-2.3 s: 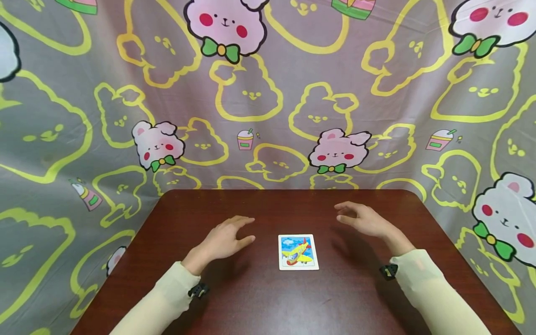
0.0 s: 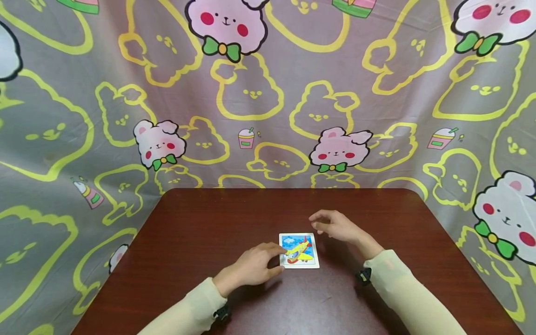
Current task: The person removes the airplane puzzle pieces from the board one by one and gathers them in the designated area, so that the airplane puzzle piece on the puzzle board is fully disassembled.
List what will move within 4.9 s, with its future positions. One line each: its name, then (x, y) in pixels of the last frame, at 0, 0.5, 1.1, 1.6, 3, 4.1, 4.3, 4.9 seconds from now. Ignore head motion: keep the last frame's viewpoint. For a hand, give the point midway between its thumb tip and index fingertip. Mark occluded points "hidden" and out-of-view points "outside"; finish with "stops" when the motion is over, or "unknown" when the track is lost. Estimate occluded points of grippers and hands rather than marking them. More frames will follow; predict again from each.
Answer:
left hand: (285, 260) (289, 265) (292, 270) stops
right hand: (311, 224) (305, 226) (298, 231) (294, 232) (289, 234) stops

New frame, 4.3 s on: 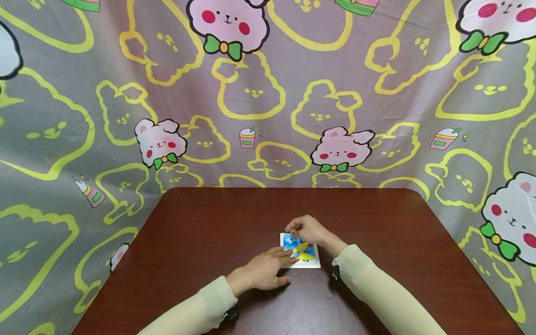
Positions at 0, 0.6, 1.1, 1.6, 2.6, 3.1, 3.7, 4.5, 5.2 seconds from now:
blue puzzle piece with white cloud: (288, 240) (288, 240) (288, 240) (291, 239) (315, 232) (321, 235) (323, 236) stops
right hand: (289, 234) (288, 236) (288, 237) (291, 237) (317, 229) (323, 231) (324, 232) (319, 229) (305, 234)

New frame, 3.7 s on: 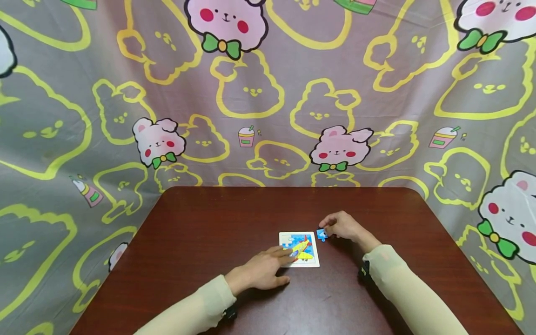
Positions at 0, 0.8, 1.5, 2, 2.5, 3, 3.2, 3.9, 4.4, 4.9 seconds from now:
right hand: (323, 230) (318, 228) (304, 233) (298, 234) stops

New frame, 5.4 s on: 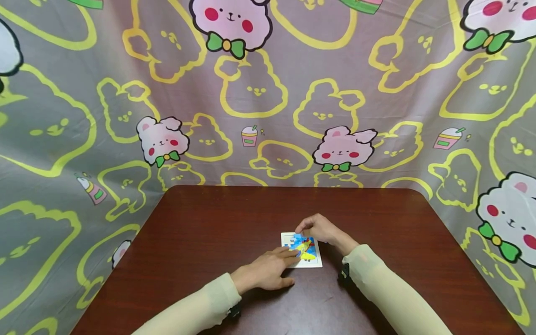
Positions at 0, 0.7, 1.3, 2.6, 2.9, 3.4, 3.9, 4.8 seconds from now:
blue sky puzzle piece: (298, 238) (298, 238) (298, 238) (319, 231) (327, 231) (336, 232) (339, 233) (338, 236)
right hand: (299, 234) (298, 235) (299, 235) (320, 228) (328, 228) (337, 228) (340, 229) (328, 228)

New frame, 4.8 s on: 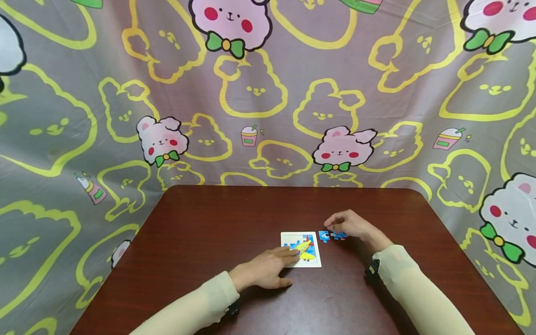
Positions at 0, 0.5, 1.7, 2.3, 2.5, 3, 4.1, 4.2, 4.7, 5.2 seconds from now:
right hand: (328, 228) (317, 231) (303, 240) (303, 239) (303, 238) (308, 233) (303, 239) (303, 238) (306, 239) (306, 241)

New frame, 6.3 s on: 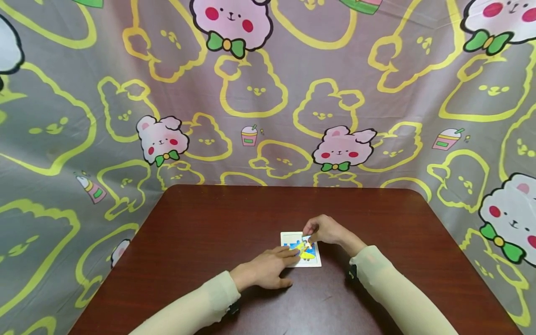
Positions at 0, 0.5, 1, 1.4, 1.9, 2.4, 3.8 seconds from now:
puzzle piece with airplane tail: (307, 240) (308, 240) (308, 240) (311, 237) (319, 236) (329, 234) (354, 234)
right hand: (306, 240) (306, 238) (308, 236) (312, 232) (321, 229) (330, 227) (354, 227)

